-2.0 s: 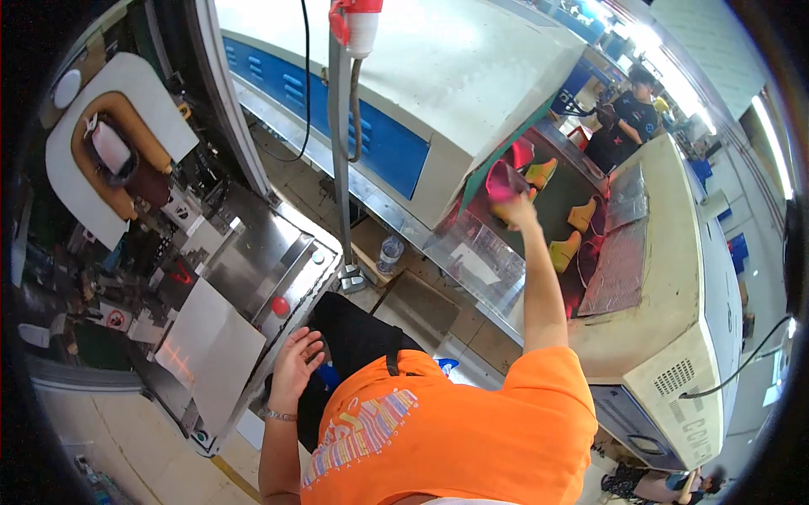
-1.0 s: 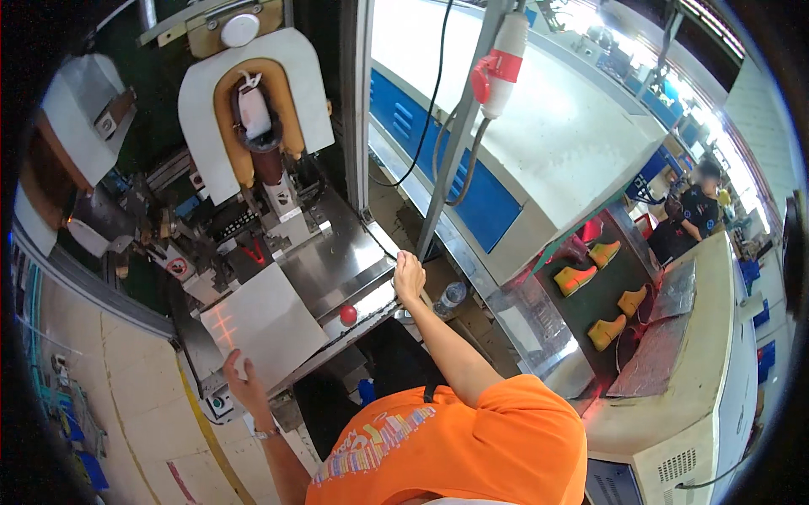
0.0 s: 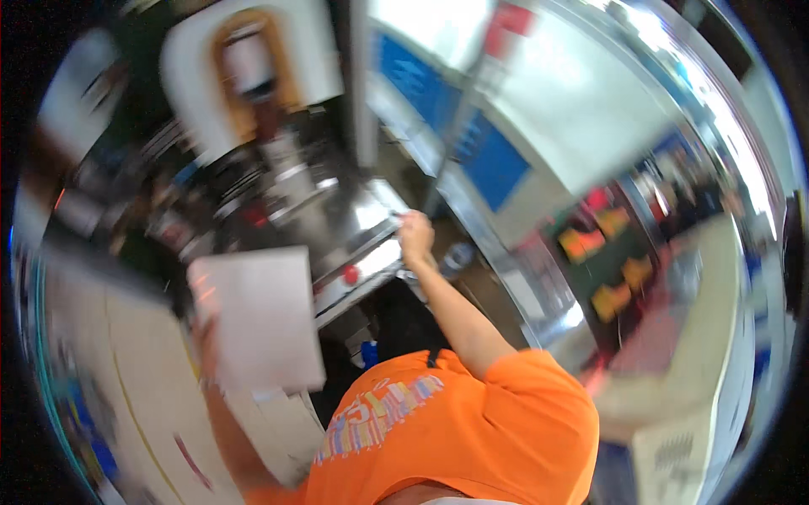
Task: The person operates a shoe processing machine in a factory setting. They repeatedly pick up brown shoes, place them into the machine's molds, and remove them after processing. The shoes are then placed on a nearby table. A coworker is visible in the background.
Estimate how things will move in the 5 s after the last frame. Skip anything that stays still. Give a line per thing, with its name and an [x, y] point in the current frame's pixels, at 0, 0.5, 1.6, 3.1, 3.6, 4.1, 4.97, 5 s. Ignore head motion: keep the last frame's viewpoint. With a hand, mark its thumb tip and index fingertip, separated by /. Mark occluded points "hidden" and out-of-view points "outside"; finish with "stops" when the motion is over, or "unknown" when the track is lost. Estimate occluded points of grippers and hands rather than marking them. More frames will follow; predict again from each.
white paper sheet: [259, 318] [188, 390] [221, 403] [250, 329] stops
brown leather boot upper: hidden [603, 275] [599, 260] [224, 358] [154, 443] [211, 501] [72, 390] [67, 368]
left hand: [212, 326]/[205, 319] [155, 386]/[148, 374] [155, 392]/[153, 380] [228, 274]/[268, 267] [201, 320]/[215, 291] [225, 385]/[241, 375] [92, 298]/[96, 285] [84, 279]/[88, 268]
right hand: [407, 220]/[406, 217] [396, 217]/[400, 218] [580, 263]/[591, 269] [372, 395]/[357, 399] [370, 258]/[356, 250] [259, 342]/[238, 337] [121, 233]/[118, 230] [116, 218]/[112, 214]

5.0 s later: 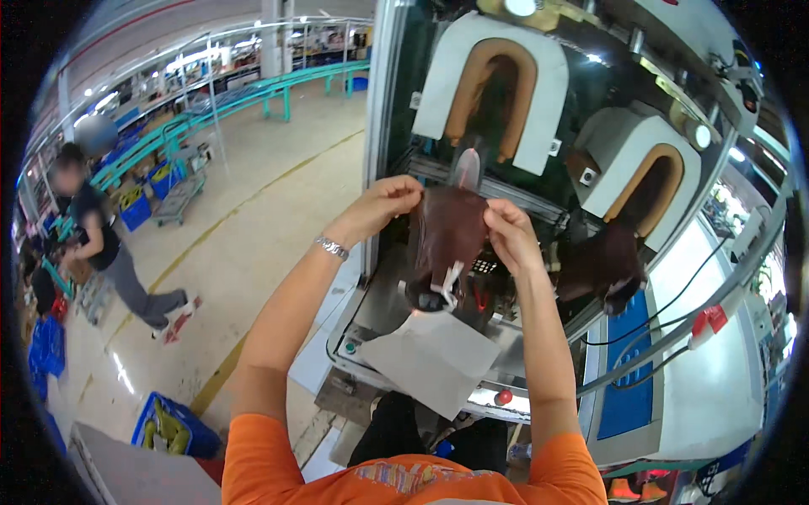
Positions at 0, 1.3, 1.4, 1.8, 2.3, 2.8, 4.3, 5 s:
brown leather boot upper: [446, 244] [477, 187] [470, 189] [470, 178] [473, 181] [469, 178] [474, 177] [466, 178]
left hand: [419, 202]/[425, 202] [459, 208]/[469, 195] [453, 208]/[464, 195] [445, 233]/[463, 210] [441, 238]/[462, 211] [437, 242]/[458, 219] [458, 229]/[464, 220] [463, 233]/[464, 230]
right hand: [486, 218]/[484, 211] [476, 246]/[465, 243] [465, 244]/[452, 240] [464, 236]/[452, 232] [460, 236]/[451, 234] [459, 240]/[450, 235] [465, 238]/[455, 231] [459, 234]/[451, 228]

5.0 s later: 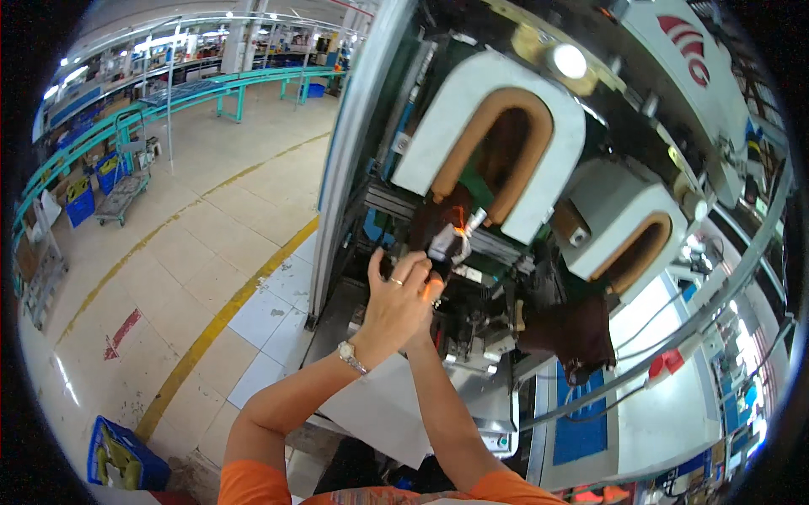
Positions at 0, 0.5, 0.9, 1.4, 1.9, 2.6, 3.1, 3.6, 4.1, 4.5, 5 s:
brown leather boot upper: [569, 333] [569, 333] [572, 335] [525, 423] [496, 482] [625, 503] stops
brown leather boot upper: [441, 234] [442, 251] stops
brown leather boot upper: hidden outside outside outside outside outside outside outside outside [522, 454] [546, 445]
left hand: [429, 291]/[430, 287] [285, 387]/[268, 369] [301, 377]/[290, 355] [514, 454]/[517, 434] [486, 462]/[486, 474] [430, 463]/[436, 465] [408, 452]/[410, 450] [440, 477]/[440, 473] [551, 471]/[546, 472] [510, 441]/[514, 431] [517, 426]/[526, 403]
right hand: [414, 277]/[406, 271] [582, 400]/[595, 398] [615, 367]/[622, 357] [573, 453]/[608, 406] [526, 504]/[526, 497] outside outside outside outside [555, 495]/[532, 484] [569, 412]/[559, 406]

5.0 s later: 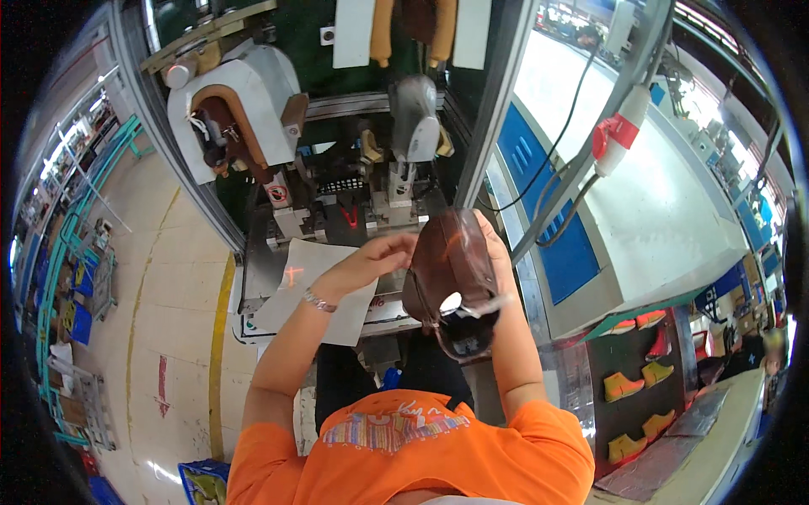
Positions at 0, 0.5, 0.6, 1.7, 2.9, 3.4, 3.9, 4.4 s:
brown leather boot upper: [451, 280] [415, 129] [415, 128] [418, 118] [426, 118] [431, 111] [427, 116] [422, 120]
left hand: [409, 265]/[421, 236] [365, 105]/[381, 100] [363, 102]/[381, 102] [449, 204]/[447, 153] [429, 224]/[436, 184] [429, 231]/[432, 185] [417, 228]/[436, 184] [421, 228]/[435, 185]
right hand: [480, 231]/[468, 227] [466, 98]/[461, 98] [463, 93]/[457, 94] [442, 194]/[422, 184] [416, 193]/[407, 194] [424, 178]/[414, 172] stops

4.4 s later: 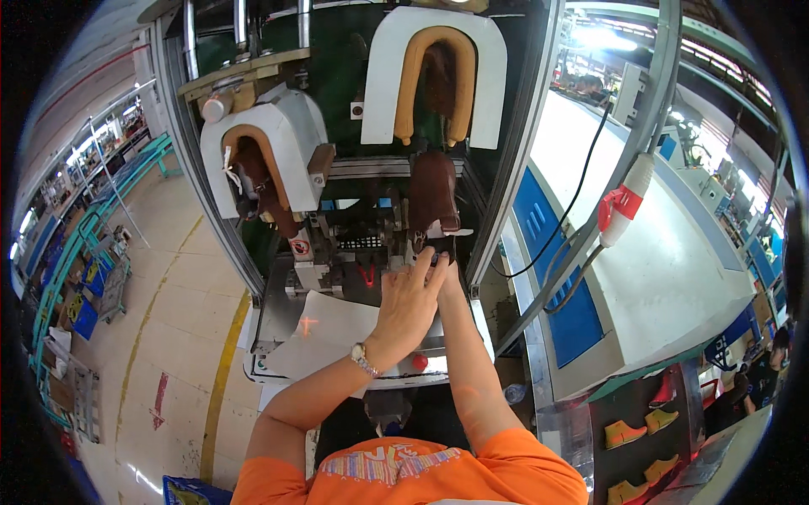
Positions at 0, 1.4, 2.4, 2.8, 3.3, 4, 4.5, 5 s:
brown leather boot upper: [258, 184] [258, 184] [266, 270] [306, 316] [297, 355] [514, 410] [673, 396] hidden
brown leather boot upper: [434, 199] [423, 186] stops
left hand: [429, 296]/[444, 257] [285, 353]/[286, 341] [227, 333]/[231, 305] [275, 340]/[277, 317] [264, 358]/[270, 346] [148, 351]/[133, 349] [142, 364]/[121, 363] [171, 400]/[148, 399]
right hand: [434, 244]/[425, 240] [458, 325]/[465, 312] [290, 197]/[275, 187] [327, 253]/[313, 242] [309, 368]/[307, 358] [531, 433]/[517, 414] [661, 398]/[654, 402] [547, 370]/[547, 370]

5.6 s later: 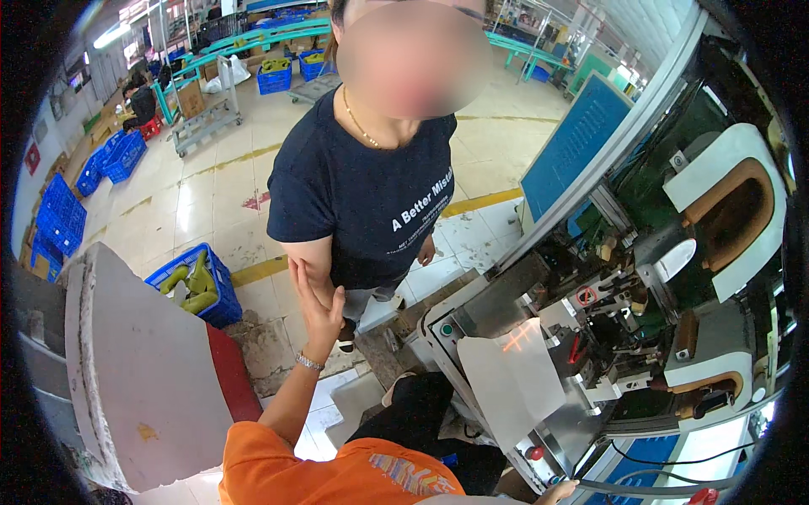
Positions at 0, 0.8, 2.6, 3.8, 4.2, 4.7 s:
brown leather boot upper: hidden hidden hidden [528, 327] [572, 332] [639, 259]
left hand: [337, 288]/[300, 259] [331, 278]/[295, 249] [413, 315]/[413, 302] [516, 390]/[534, 302] [587, 276]/[588, 278] [652, 224]/[655, 227]
right hand: [574, 476]/[572, 475] [574, 452]/[572, 451] outside [582, 350]/[577, 321] [641, 336]/[635, 320] [682, 267]/[684, 261]

